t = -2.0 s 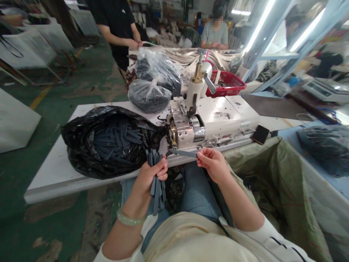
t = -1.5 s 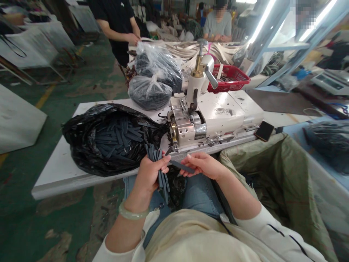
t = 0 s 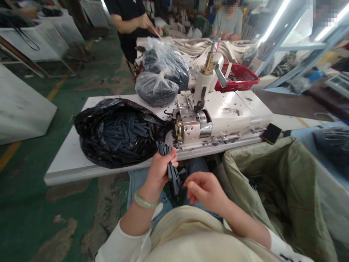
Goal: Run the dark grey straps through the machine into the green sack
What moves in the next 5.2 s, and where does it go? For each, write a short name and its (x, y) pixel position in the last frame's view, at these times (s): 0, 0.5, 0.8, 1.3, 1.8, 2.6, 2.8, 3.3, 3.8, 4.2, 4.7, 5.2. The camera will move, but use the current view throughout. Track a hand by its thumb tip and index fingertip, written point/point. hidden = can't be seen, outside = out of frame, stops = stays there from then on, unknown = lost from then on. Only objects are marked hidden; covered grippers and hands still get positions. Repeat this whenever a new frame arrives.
bundle of dark grey straps: (170, 166) (154, 164) (161, 171) (166, 171) (165, 169) (160, 165) (160, 165) (161, 167) (163, 167) (165, 170) (157, 169) (160, 170)
dark grey strap: hidden (177, 171) (182, 166) (185, 168) (185, 168) (197, 120) (197, 120) (254, 162) hidden hidden hidden hidden
dark grey strap: hidden hidden hidden hidden hidden hidden hidden hidden hidden (170, 173) (177, 161) (179, 169)
left hand: (179, 149)/(174, 152) (158, 146)/(155, 153) (172, 155)/(170, 157) (179, 154)/(173, 159) (177, 154)/(177, 156) (172, 149)/(170, 151) (171, 149)/(170, 152) (171, 149)/(171, 153) (171, 150)/(170, 157) (168, 149)/(171, 157) (168, 151)/(167, 153) (173, 154)/(167, 158)
right hand: (187, 182)/(188, 187) (180, 182)/(182, 196) (184, 177)/(185, 190) (191, 162)/(182, 179) (192, 158)/(180, 172) (199, 122)/(199, 129) (198, 120)/(199, 128) (250, 157)/(251, 163) (165, 183)/(175, 184) (174, 174)/(177, 184) (182, 172)/(180, 180) (186, 164)/(175, 178)

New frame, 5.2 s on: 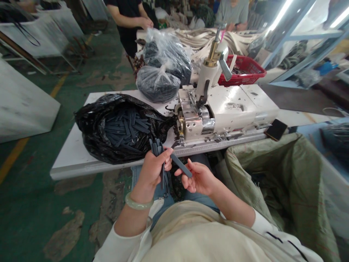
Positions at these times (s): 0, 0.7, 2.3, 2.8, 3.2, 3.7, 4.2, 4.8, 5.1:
bundle of dark grey straps: (161, 166) (163, 166) (161, 162) (174, 161) (158, 169) (169, 168) (163, 165) (167, 165) (172, 165)
dark grey strap: (181, 165) (184, 165) (228, 125) hidden hidden hidden hidden hidden hidden
dark grey strap: hidden hidden hidden hidden (182, 162) (186, 168) (201, 118) (276, 148) (255, 160)
left hand: (174, 150)/(169, 154) (176, 152)/(177, 152) (171, 146)/(171, 149) (181, 144)/(181, 152) (168, 149)/(169, 154) (181, 153)/(175, 155) (174, 150)/(169, 151) (173, 147)/(176, 150) (181, 148)/(183, 151)
right hand: (187, 160)/(176, 174) (184, 164)/(174, 173) (231, 126)/(226, 132) (211, 166)/(207, 171) (182, 171)/(186, 182) (192, 159)/(178, 178) (204, 119)/(205, 126) (267, 151)/(259, 153) (258, 164)/(260, 156)

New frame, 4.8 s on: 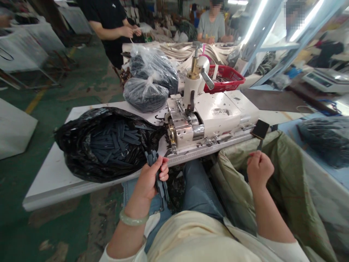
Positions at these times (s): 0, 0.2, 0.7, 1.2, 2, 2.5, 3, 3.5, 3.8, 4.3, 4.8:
bundle of dark grey straps: (158, 178) (164, 177) (161, 181) (164, 183) (163, 185) (162, 182) (161, 186) (159, 184) (157, 181) (150, 176) (153, 175)
dark grey strap: (260, 148) (243, 161) (242, 162) hidden hidden hidden hidden hidden hidden hidden hidden
dark grey strap: hidden hidden hidden hidden (172, 173) (176, 170) (186, 164) (189, 167) (185, 168) (188, 124) (243, 141)
left hand: (164, 158)/(167, 161) (171, 158)/(174, 161) (169, 162)/(173, 164) (172, 164)/(175, 158) (173, 166)/(171, 168) (169, 163)/(166, 166) (178, 172)/(173, 175) (173, 167)/(171, 173) (172, 164)/(167, 168) (160, 155)/(157, 164) (154, 149)/(161, 158)
right hand: (252, 151)/(246, 154) (246, 165)/(247, 157) (247, 167)/(247, 160) (253, 169)/(266, 167) (174, 184)/(176, 197) (175, 177)/(180, 179) (182, 167)/(184, 170) (186, 165)/(182, 167) (191, 163)/(179, 159) (190, 127)/(190, 133) (245, 139)/(238, 142)

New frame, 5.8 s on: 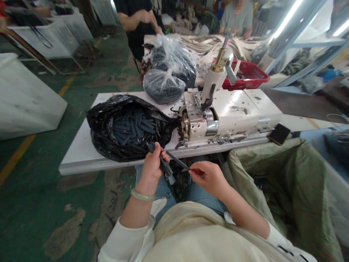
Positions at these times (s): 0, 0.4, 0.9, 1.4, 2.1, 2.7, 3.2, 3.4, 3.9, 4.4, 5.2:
bundle of dark grey straps: (162, 163) (161, 179) (171, 173) (170, 170) (177, 169) (169, 181) (171, 177) (168, 175) (173, 174) (177, 175) (175, 172)
dark grey strap: (179, 162) (180, 171) (192, 163) (205, 119) hidden hidden hidden hidden hidden hidden hidden
dark grey strap: hidden hidden hidden hidden hidden (196, 161) (199, 157) (200, 156) (199, 156) (201, 153) (207, 118)
left hand: (161, 141)/(162, 151) (179, 168)/(178, 173) (190, 167)/(184, 166) (186, 158)/(181, 162) (192, 155)/(196, 159) (190, 167)/(192, 173) (189, 163)/(189, 169) (186, 163)/(186, 165) (192, 162)/(189, 163) (195, 163)/(193, 168) (191, 155)/(192, 162)
right hand: (191, 173)/(189, 174) (201, 166)/(195, 166) (194, 163)/(190, 163) (205, 118)/(206, 126) (260, 159)/(261, 160) (207, 151)/(207, 157) (206, 154)/(201, 152) (209, 151)/(205, 150) (207, 145)/(208, 153) (205, 151)/(199, 153) (208, 115)/(208, 124)

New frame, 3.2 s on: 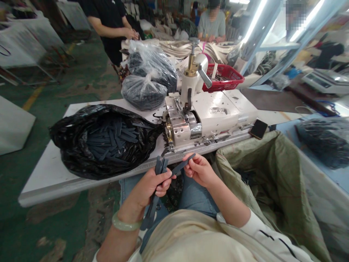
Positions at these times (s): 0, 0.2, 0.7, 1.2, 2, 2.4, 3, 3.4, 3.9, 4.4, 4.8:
bundle of dark grey straps: (155, 191) (151, 188) (157, 187) (161, 187) (158, 185) (158, 182) (163, 197) (158, 193) (153, 186) (153, 181) (157, 179)
dark grey strap: (183, 164) (184, 163) (183, 162) (185, 159) (188, 122) hidden hidden hidden hidden hidden hidden
dark grey strap: hidden hidden hidden hidden hidden hidden hidden (187, 162) (185, 174) (176, 171) (183, 173)
left hand: (173, 172)/(174, 178) (170, 173)/(171, 175) (176, 170)/(174, 172) (180, 171)/(178, 176) (175, 163)/(177, 170) (174, 166)/(177, 172) (183, 183)/(186, 186) (173, 168)/(179, 178) (173, 169)/(168, 173) (170, 162)/(164, 172) (174, 161)/(167, 168)
right hand: (189, 161)/(185, 159) (192, 157)/(188, 156) (191, 151)/(192, 158) (188, 157)/(183, 159) (189, 120)/(190, 128) (262, 156)/(256, 160) (180, 163)/(187, 174) (199, 149)/(199, 159) (208, 165)/(196, 173) (179, 173)/(176, 180) (180, 168)/(176, 176)

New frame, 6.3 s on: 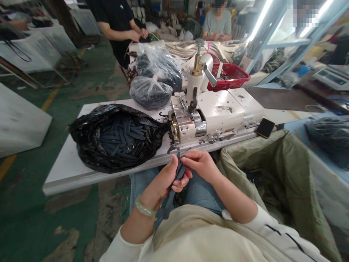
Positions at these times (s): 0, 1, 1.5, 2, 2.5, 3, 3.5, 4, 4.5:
bundle of dark grey straps: (172, 188) (166, 188) (159, 181) (158, 182) (174, 197) (164, 186) (160, 179) (157, 179) (156, 175)
dark grey strap: (181, 168) (188, 155) (191, 120) (247, 142) hidden hidden hidden hidden hidden
dark grey strap: hidden hidden hidden hidden hidden (191, 158) (185, 159) (181, 164) (182, 163)
left hand: (175, 153)/(190, 175) (185, 168)/(187, 170) (175, 160)/(179, 163) (173, 159)/(178, 162) (198, 179)/(192, 181) (180, 165)/(181, 168) (174, 162)/(171, 167) (172, 165)/(173, 163) (170, 163)/(170, 159)
right hand: (186, 158)/(186, 163) (190, 156)/(185, 155) (192, 121)/(193, 128) (249, 140)/(245, 143) (180, 167)/(185, 171) (205, 150)/(207, 158) (197, 163)/(196, 155) (191, 163)/(185, 162) (189, 168)/(183, 157)

